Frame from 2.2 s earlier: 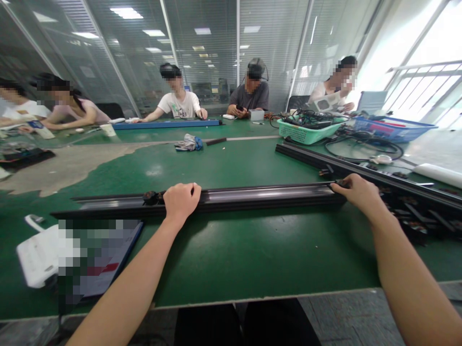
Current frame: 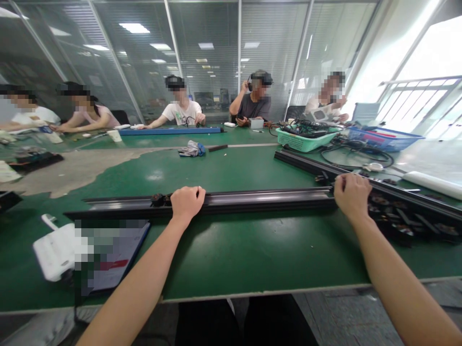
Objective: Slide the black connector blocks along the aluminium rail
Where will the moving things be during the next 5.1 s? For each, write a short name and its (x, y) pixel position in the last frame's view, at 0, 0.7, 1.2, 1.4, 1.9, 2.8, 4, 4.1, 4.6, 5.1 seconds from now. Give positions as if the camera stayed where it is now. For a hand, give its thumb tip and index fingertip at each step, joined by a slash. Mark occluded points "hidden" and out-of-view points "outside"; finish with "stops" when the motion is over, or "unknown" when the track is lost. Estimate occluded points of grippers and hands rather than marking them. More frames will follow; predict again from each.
left hand: (201, 188)/(197, 195) (177, 186)/(174, 192) (177, 192)/(177, 196) (175, 194)/(176, 198) (176, 196)/(178, 201) (176, 195)/(176, 201) (179, 196)/(177, 202) stops
right hand: (339, 180)/(339, 180) (271, 197)/(270, 196) (194, 211)/(192, 199) (185, 211)/(182, 205) (185, 209)/(183, 205) (189, 209)/(187, 207) (193, 208)/(196, 208) stops

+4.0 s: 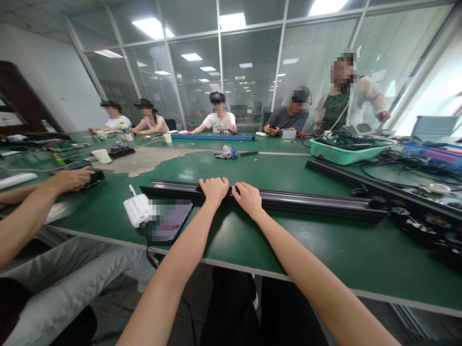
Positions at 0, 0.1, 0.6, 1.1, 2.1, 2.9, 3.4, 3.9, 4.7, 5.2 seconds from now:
black connector block: (235, 191) (236, 191) (236, 190) (237, 189) (236, 189) (237, 191) (238, 190) (239, 190) (243, 190) (246, 190)

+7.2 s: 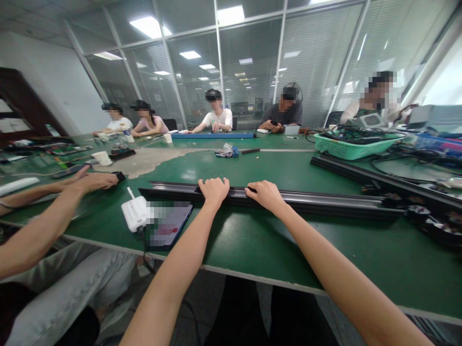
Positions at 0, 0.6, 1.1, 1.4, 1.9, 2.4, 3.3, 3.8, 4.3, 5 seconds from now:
black connector block: (252, 190) (254, 191) (255, 190) (256, 190) (258, 190) (259, 190) (262, 191) stops
right hand: (247, 189)/(249, 193) (249, 189)/(252, 193) (250, 189)/(254, 192) (251, 189)/(255, 193) (252, 189)/(256, 193) (252, 190)/(253, 189) (256, 189)/(255, 189) stops

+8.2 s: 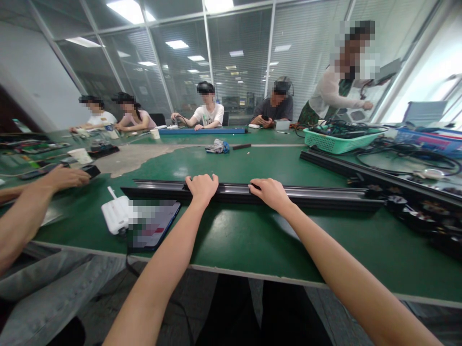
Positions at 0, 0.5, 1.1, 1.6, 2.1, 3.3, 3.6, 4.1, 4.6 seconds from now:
black connector block: (256, 186) (257, 187) (258, 187) (259, 187) (260, 187) (261, 187) (265, 187) (267, 187) (268, 187)
right hand: (250, 186)/(250, 186) (251, 187)/(250, 186) (252, 186)/(252, 186) (253, 187)/(253, 185) (254, 186)/(254, 186) (254, 187)/(253, 182) (257, 188)/(256, 184) (259, 188)/(258, 183) (261, 188)/(260, 184)

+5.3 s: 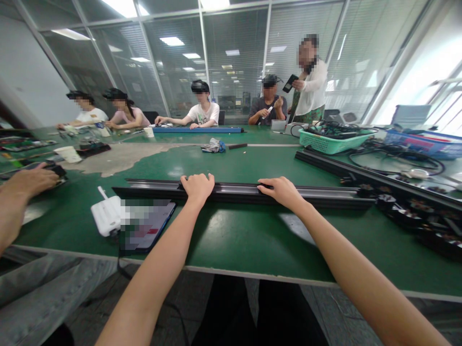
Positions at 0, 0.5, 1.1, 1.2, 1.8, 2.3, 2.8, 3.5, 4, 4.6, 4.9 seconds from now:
black connector block: (267, 186) (269, 186) (270, 186) (270, 186) (271, 186) (272, 186) (273, 186) (275, 185) stops

